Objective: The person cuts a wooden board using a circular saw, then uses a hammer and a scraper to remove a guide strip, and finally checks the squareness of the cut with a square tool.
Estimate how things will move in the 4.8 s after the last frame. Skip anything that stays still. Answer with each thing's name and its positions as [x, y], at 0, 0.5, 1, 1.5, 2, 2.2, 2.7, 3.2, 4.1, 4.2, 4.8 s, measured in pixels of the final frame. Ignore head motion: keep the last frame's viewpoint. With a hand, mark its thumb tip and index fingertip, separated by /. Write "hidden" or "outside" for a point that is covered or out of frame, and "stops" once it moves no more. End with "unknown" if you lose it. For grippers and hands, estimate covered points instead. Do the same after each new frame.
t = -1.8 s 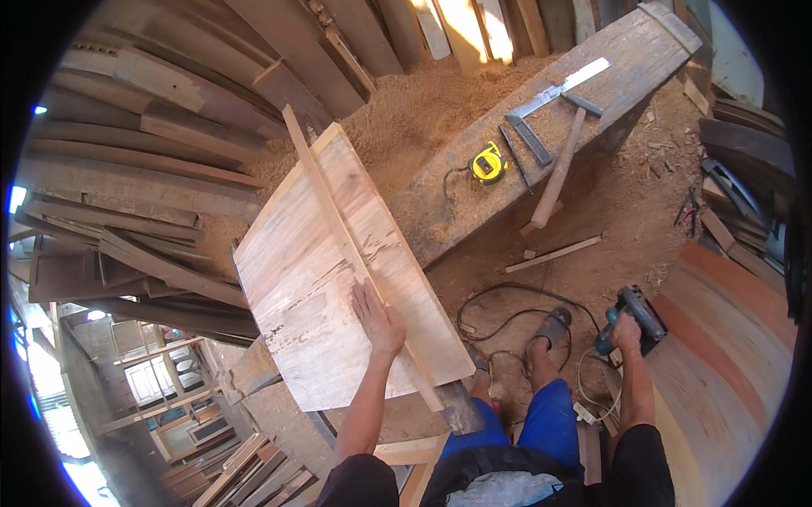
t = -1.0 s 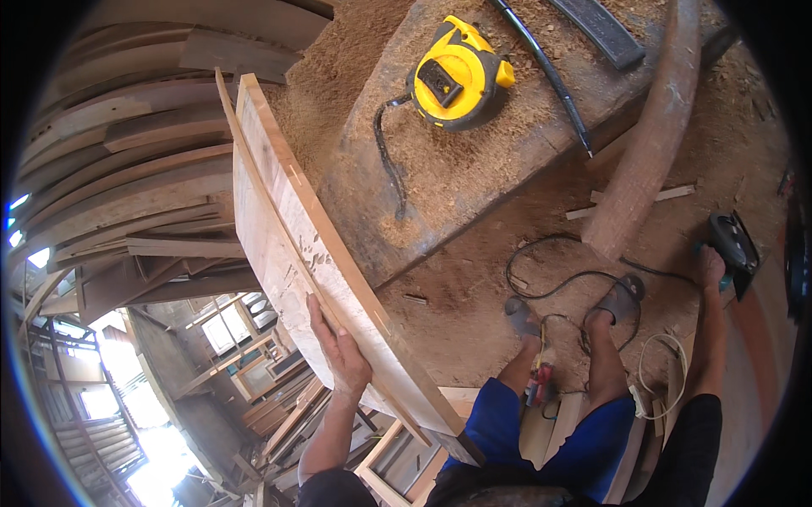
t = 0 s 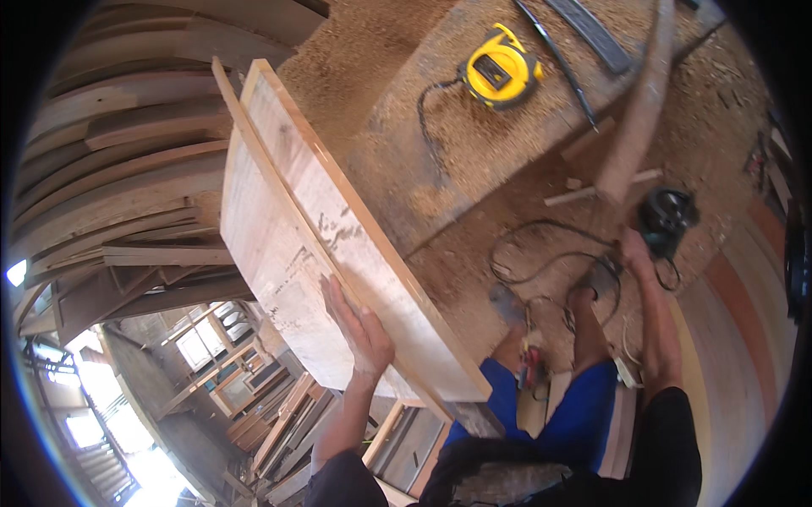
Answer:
left hand: [362, 312]/[332, 280] [373, 304]/[341, 273] [390, 285]/[351, 257] [396, 278]/[357, 247] [398, 298]/[370, 269] [401, 298]/[372, 269] [402, 299]/[374, 270] [405, 297]/[377, 265] [416, 320]/[385, 289] stops
right hand: [616, 245]/[617, 237] [434, 326]/[426, 272] [474, 353]/[476, 332] [466, 395]/[480, 384] [458, 357]/[462, 368] [459, 360]/[463, 370] [462, 362]/[469, 369] [447, 370]/[460, 355] [458, 376]/[475, 363] [459, 379]/[477, 368] [446, 374]/[476, 364]

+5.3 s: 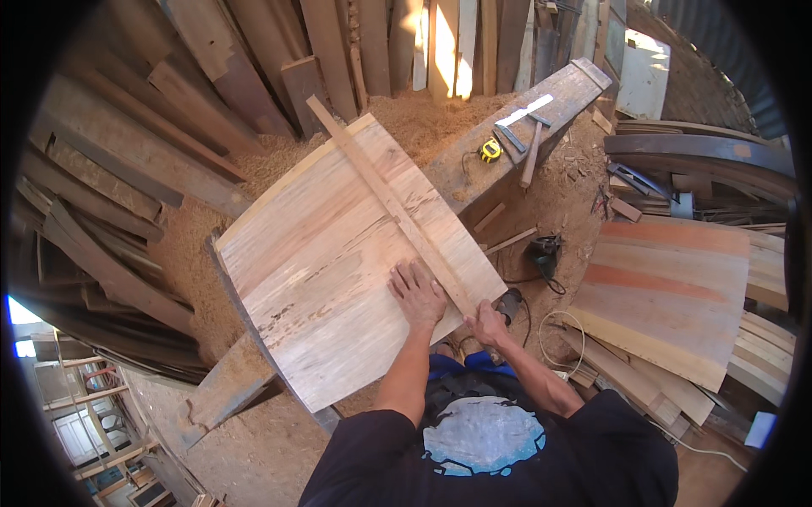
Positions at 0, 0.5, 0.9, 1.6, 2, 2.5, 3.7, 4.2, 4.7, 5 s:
right hand: [466, 318]/[482, 311] [477, 329]/[490, 320] [455, 324]/[457, 334] [475, 318]/[475, 317] [545, 334]/[544, 339] [558, 341]/[555, 345] [594, 326]/[592, 331] [595, 319]/[595, 325] [605, 299]/[603, 299] [624, 258]/[623, 264]

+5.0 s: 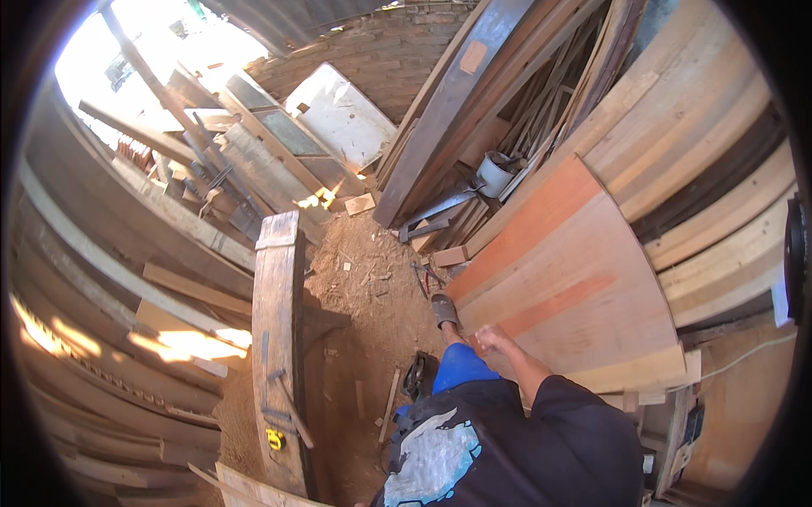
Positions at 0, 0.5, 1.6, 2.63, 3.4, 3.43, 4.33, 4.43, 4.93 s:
wide chisel scraper with dark handle: hidden hidden hidden [351, 352] [359, 501] [359, 501] [345, 504] [346, 499] outside
left hand: [367, 487]/[362, 492] [398, 301]/[386, 287] [270, 291]/[259, 282] [356, 465]/[347, 474] [379, 505]/outside [379, 504]/outside outside outside outside
right hand: [477, 333]/[480, 340] [511, 153]/[515, 153] [522, 158]/[523, 155] [384, 366]/[369, 370] [374, 497]/[373, 494] [373, 497]/[372, 494] [349, 498]/[345, 493] [352, 489]/[348, 488] [341, 503]/[342, 496]

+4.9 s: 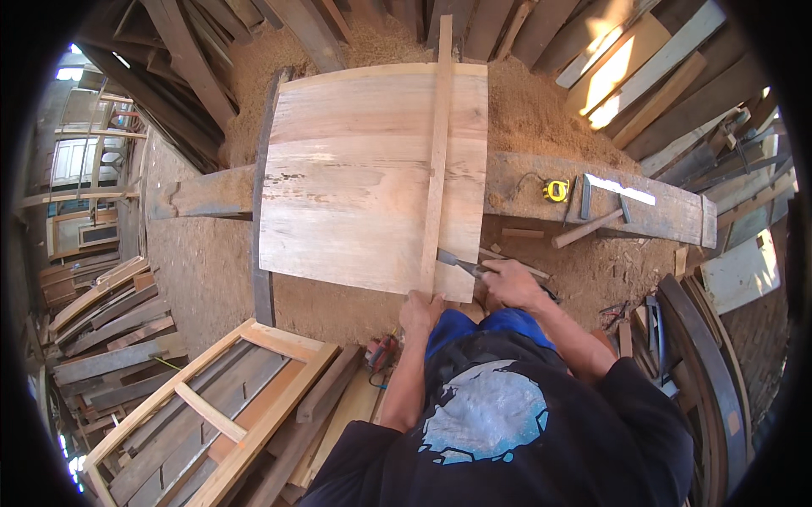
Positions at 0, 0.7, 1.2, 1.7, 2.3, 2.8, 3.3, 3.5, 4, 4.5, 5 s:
long thin wooden guide strip: [438, 165] [441, 160] [442, 164] [442, 165] [440, 160] [439, 161] [408, 155] [404, 173] [405, 177] [412, 185] [401, 175]
wide chisel scraper with dark handle: [468, 266] [471, 242] [477, 196] [468, 192] [476, 127] [479, 114] [449, 102] [453, 141] [450, 161] stops
hammer with wooden handle: [593, 226] [593, 226] [593, 226] [593, 226] [593, 226] [593, 226] [593, 226] [593, 226] [594, 225] [611, 230] [446, 277]
left hand: [440, 298]/[415, 299] [445, 264]/[419, 247] [438, 256]/[423, 242] [445, 235]/[424, 223] [440, 232]/[423, 221] [437, 230]/[424, 219] [416, 228]/[415, 217] [404, 225]/[424, 223] [418, 312]/[419, 296] [434, 294]/[429, 272] [419, 285]/[415, 255]
right hand: [488, 277]/[485, 268] [485, 254]/[481, 246] [492, 211]/[489, 204] [488, 208]/[483, 204] [490, 144]/[487, 141] [492, 123]/[489, 129] [463, 113]/[468, 125] [460, 172]/[469, 174] [586, 218]/[610, 216] [591, 236]/[595, 233] [460, 298]/[460, 270]

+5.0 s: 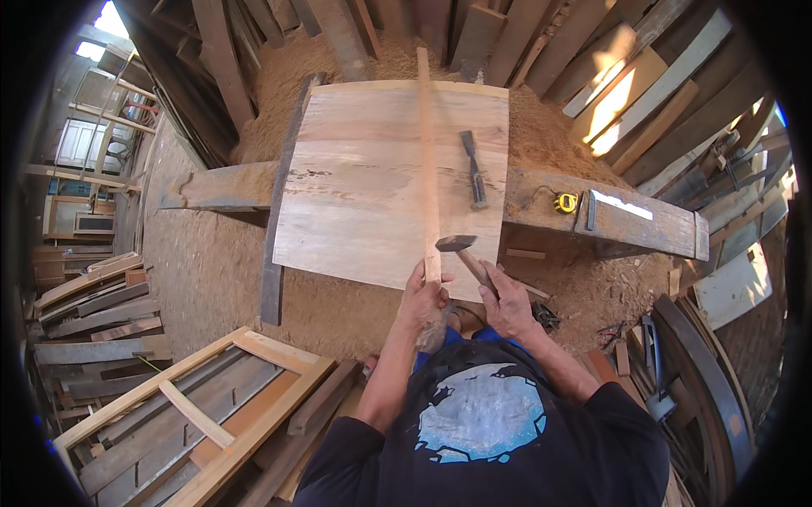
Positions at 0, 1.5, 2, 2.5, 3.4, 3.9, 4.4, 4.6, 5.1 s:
long thin wooden guide strip: [429, 177] [394, 260] [399, 259] [400, 262] [398, 298] [395, 296] [358, 236] [322, 220] [320, 214]
hammer with wooden handle: [473, 266] [405, 271] [424, 261] [431, 269] [444, 237] [437, 244] [612, 228] [625, 237] [610, 235]
left hand: [439, 283]/[435, 256] [394, 241]/[407, 235] [409, 272]/[410, 246] [411, 275]/[411, 247] [403, 328]/[408, 328] [401, 326]/[405, 325] [362, 303]/[357, 288] [342, 292]/[340, 285] [337, 266]/[326, 262]
right hand: [483, 290]/[484, 263] [407, 289]/[414, 285] [442, 282]/[441, 250] [448, 284]/[448, 255] [453, 256]/[456, 224] [448, 259]/[451, 231] [599, 239]/[618, 224] [615, 242]/[626, 232] [453, 190]/[469, 172]

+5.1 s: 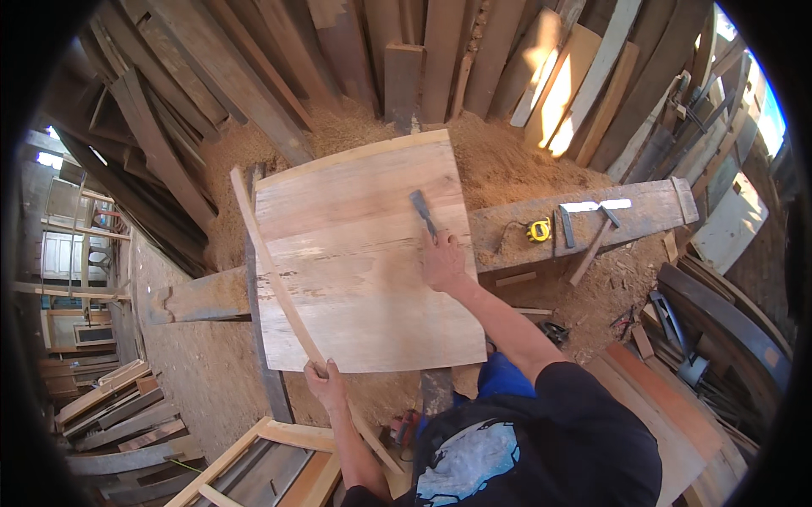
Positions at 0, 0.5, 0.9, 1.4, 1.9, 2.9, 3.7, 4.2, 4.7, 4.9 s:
long thin wooden guide strip: [296, 323] [229, 315] [235, 295] [233, 286] [247, 274] stops
wide chisel scraper with dark handle: [428, 222] [487, 236] [575, 283] [554, 260] [622, 236] [629, 233] stops
metal try square: [577, 207] [577, 207] [577, 207] [577, 207] [577, 207] [578, 211] [503, 344] [487, 339] stops
left hand: [329, 361]/[318, 357] [248, 329]/[239, 326] [246, 301]/[238, 298] [250, 285]/[231, 284] [388, 260]/[359, 244] [378, 262]/[353, 245] [382, 249]/[356, 233] [378, 247]/[353, 234] stops
right hand: [423, 256]/[435, 231] [489, 270]/[500, 251] [560, 308]/[571, 304] [543, 279]/[559, 268] [608, 248]/[621, 241] [564, 233]/[572, 228] [488, 367]/[489, 363] [467, 361]/[470, 357] [463, 363]/[463, 360] [462, 363]/[461, 361]

